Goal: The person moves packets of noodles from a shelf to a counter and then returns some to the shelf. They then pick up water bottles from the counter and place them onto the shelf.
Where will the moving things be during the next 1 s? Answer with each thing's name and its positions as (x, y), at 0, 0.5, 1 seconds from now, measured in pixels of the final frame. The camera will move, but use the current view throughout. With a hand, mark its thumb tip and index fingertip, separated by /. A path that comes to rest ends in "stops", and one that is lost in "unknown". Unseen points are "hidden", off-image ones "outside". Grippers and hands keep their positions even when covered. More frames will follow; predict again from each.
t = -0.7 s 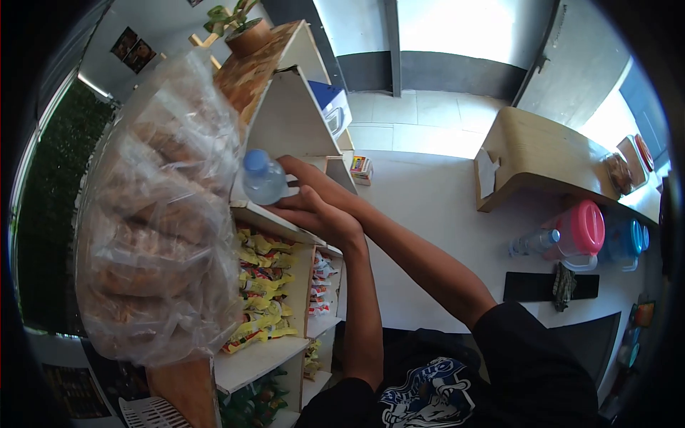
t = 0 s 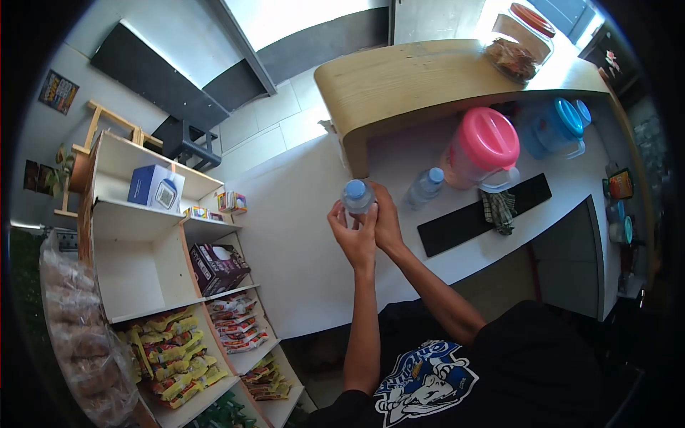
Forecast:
clear water bottle with blue cap: (358, 198) (384, 191) (388, 190)
left hand: (375, 206)/(342, 201) (399, 200)/(373, 193) (384, 235)/(376, 224)
right hand: (356, 212)/(364, 185) (386, 204)/(394, 180) (389, 215)/(396, 194)

